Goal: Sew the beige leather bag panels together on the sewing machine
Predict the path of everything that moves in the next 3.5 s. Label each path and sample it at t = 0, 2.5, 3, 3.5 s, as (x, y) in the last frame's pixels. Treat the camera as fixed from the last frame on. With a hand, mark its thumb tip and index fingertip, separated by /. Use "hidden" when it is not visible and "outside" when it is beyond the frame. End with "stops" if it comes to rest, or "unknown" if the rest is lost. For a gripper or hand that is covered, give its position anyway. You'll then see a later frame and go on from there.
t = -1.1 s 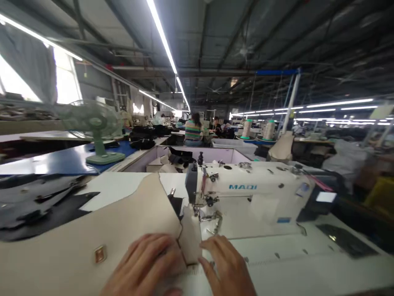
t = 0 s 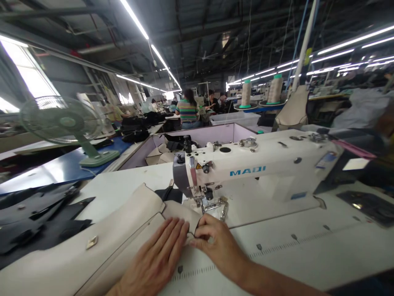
beige leather bag panel assembly: (114, 243) (126, 246) (126, 235) (126, 229)
right hand: (190, 245)/(192, 247) (213, 227)/(200, 220) (213, 223)/(198, 216) (211, 222)/(202, 224)

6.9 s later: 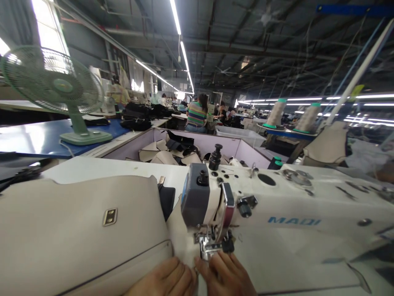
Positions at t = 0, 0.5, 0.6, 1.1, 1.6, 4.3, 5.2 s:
beige leather bag panel assembly: (102, 233) (102, 225) (100, 226) (112, 219) (114, 216) outside (75, 293)
right hand: (206, 266)/(197, 263) (210, 264)/(198, 260) (209, 264)/(196, 255) (206, 267)/(198, 263) (206, 269)/(196, 257) outside (208, 271)/(201, 261)

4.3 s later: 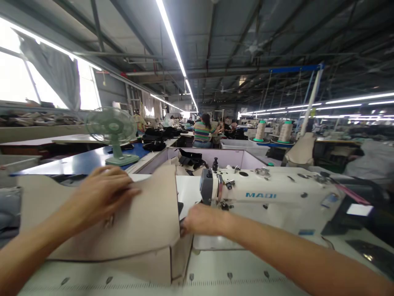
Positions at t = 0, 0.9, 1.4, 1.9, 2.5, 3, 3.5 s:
beige leather bag panel assembly: (123, 226) (151, 237) (136, 233) (140, 240) (161, 235) (170, 235) (170, 231)
left hand: (134, 197)/(133, 194) (167, 254)/(174, 235) (165, 241)/(171, 227) (171, 232)/(175, 210) (189, 245)/(203, 230) (197, 250)/(208, 234) unknown
right hand: (183, 237)/(186, 237) (216, 231)/(212, 226) (211, 233)/(208, 232) (195, 255)/(196, 252) (204, 271)/(203, 273) (204, 265)/(202, 266) (205, 258)/(201, 254)

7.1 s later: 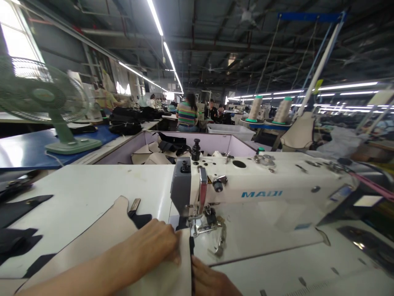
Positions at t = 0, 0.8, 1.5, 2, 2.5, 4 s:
beige leather bag panel assembly: (120, 251) (128, 249) (129, 243) (126, 245) (125, 247) outside
left hand: (178, 257)/(176, 244) (182, 248)/(188, 238) (183, 243)/(180, 241) unknown

